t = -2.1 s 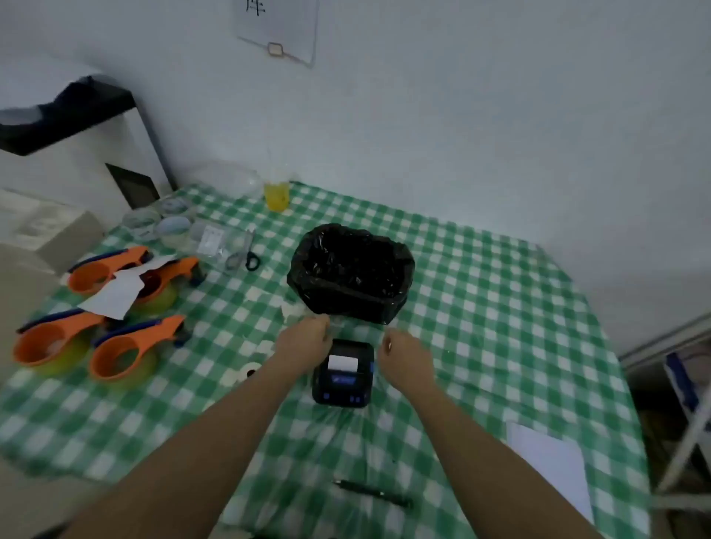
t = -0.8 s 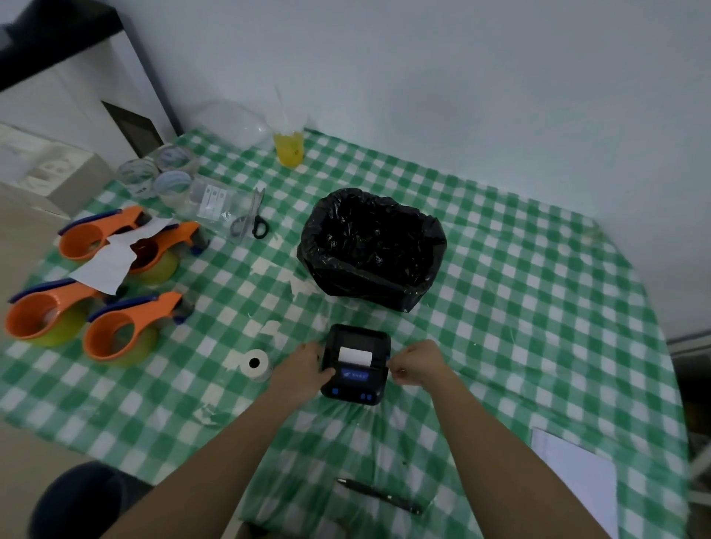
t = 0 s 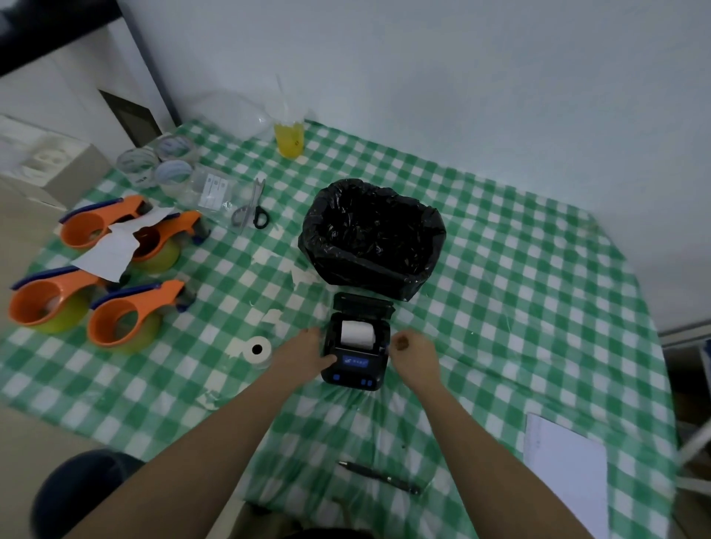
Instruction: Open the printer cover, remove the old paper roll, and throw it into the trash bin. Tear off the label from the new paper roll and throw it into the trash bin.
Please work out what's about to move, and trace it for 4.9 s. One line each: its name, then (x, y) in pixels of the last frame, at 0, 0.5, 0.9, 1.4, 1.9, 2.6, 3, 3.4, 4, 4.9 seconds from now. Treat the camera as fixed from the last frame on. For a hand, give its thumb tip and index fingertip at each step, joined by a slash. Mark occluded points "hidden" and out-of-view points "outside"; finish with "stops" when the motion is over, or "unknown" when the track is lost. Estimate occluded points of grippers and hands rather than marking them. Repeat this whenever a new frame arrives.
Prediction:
old thin white paper roll: (358, 333) (360, 310) (389, 194) (364, 233) stops
new full white paper roll: (257, 350) (257, 350) (261, 346) (265, 341) (271, 336) (350, 313) (367, 320) (371, 323) (378, 323) (387, 325)
small red-bordered white label: hidden hidden hidden hidden hidden (355, 301) (370, 300) (374, 297) (377, 301) (385, 301)
left hand: (334, 354)/(319, 336) (322, 318)/(319, 303) (318, 289)/(320, 278) (287, 326)/(272, 305) (277, 344)/(271, 318) (341, 294)/(346, 285) (363, 300)/(375, 296) (365, 297)/(373, 291) (367, 306)/(377, 301) (373, 304)/(377, 302)
right hand: (388, 347)/(390, 346) (375, 313)/(376, 318) (407, 195)/(407, 197) (352, 265)/(349, 257) (341, 319)/(332, 315) (364, 308)/(360, 294) (385, 296)/(373, 296) (384, 290)/(372, 295) (385, 307)/(375, 298) (392, 305)/(381, 298)

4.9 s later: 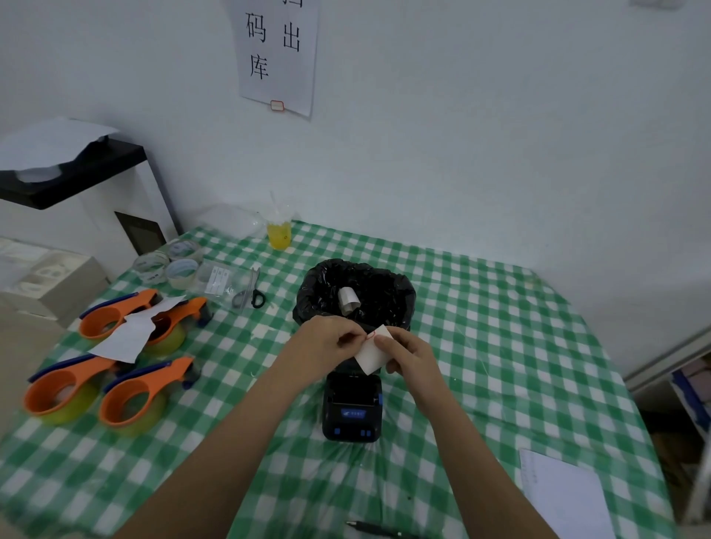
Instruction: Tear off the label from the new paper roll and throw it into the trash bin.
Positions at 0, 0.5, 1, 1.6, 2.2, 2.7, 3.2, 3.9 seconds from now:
left hand: (362, 338)/(365, 338) (365, 339)/(364, 342) (372, 338)/(373, 342) (374, 337)/(377, 340) (379, 336)/(380, 337) (371, 326)/(372, 331) (365, 323)/(366, 329) (364, 322)/(366, 329)
right hand: (377, 338)/(368, 335) (378, 338)/(370, 336) (383, 340)/(374, 336) (383, 343)/(374, 340) (381, 344)/(376, 337) (378, 347)/(375, 331) (377, 351)/(374, 331) (379, 359)/(378, 335)

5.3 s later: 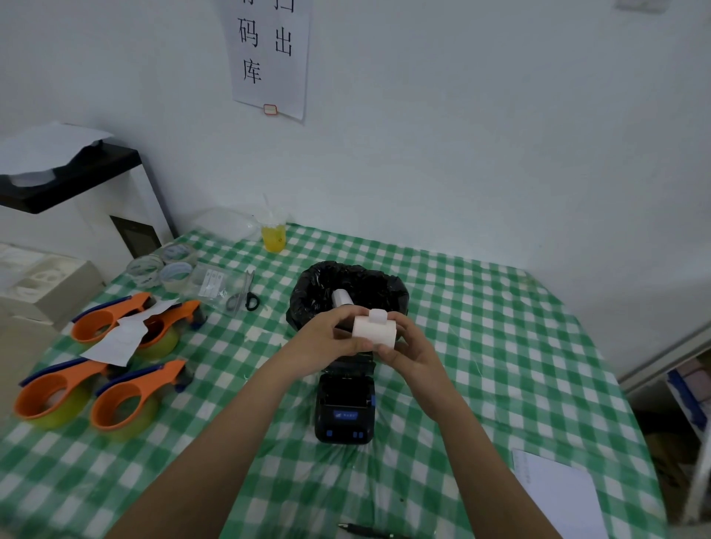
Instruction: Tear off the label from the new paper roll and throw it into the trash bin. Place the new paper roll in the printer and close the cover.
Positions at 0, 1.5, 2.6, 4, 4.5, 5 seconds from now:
new full white paper roll: (374, 332) (362, 326) (314, 304) (335, 323) (350, 391) (348, 390)
small red-bordered white label: (378, 316) (382, 320) (344, 294) (337, 295) stops
left hand: (373, 343)/(373, 309) (366, 341)/(367, 309) (315, 311)/(310, 289) (338, 329)/(337, 311) (337, 375)/(339, 361) (312, 373)/(316, 376)
right hand: (376, 346)/(378, 317) (391, 317)/(391, 321) (350, 290)/(352, 287) (342, 330)/(339, 312) (353, 402)/(354, 381) (352, 398)/(350, 379)

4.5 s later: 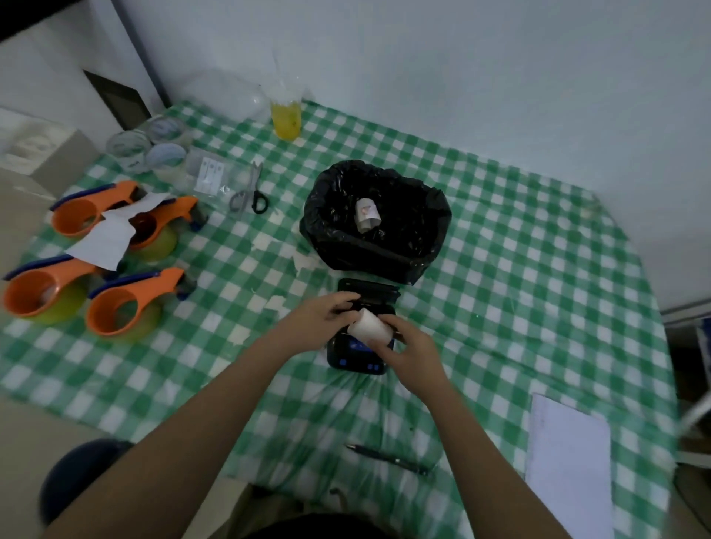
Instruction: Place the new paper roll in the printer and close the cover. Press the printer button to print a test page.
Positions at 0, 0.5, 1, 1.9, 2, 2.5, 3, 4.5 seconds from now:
left hand: (358, 311)/(361, 292) (328, 303)/(332, 304) (332, 301)/(338, 305) (334, 302)/(341, 304) (335, 302)/(341, 305) (334, 305)/(340, 307) (338, 291)/(350, 267) (351, 321)/(335, 296)
right hand: (373, 342)/(376, 317) (371, 329)/(370, 308) (378, 328)/(374, 314) (379, 345)/(377, 340) (380, 348)/(376, 341) (378, 347)/(376, 341) (375, 345)/(369, 335) (382, 323)/(396, 317)

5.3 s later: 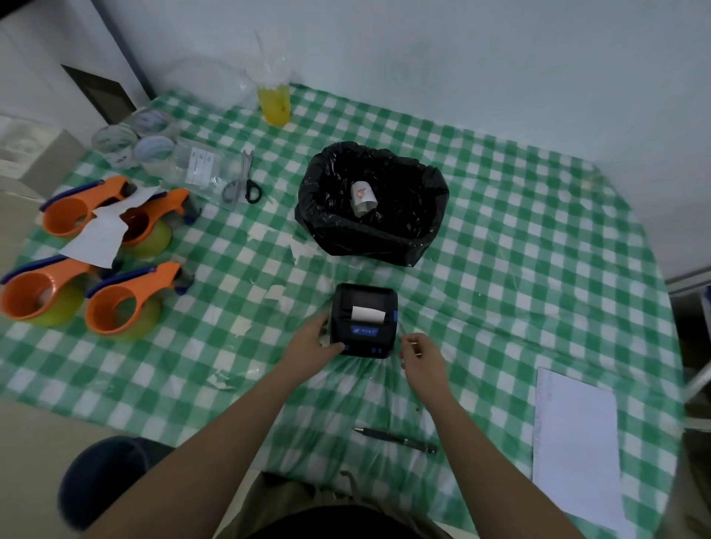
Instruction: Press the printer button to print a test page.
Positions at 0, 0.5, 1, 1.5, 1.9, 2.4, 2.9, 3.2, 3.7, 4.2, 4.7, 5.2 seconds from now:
right hand: (405, 340)/(399, 343) (409, 357)/(402, 345) (402, 358)/(397, 349) (399, 360)/(395, 349) (395, 360)/(393, 352) (397, 358)/(395, 346) (396, 357)/(395, 345) (389, 357)/(395, 347) (380, 351)/(393, 352) stops

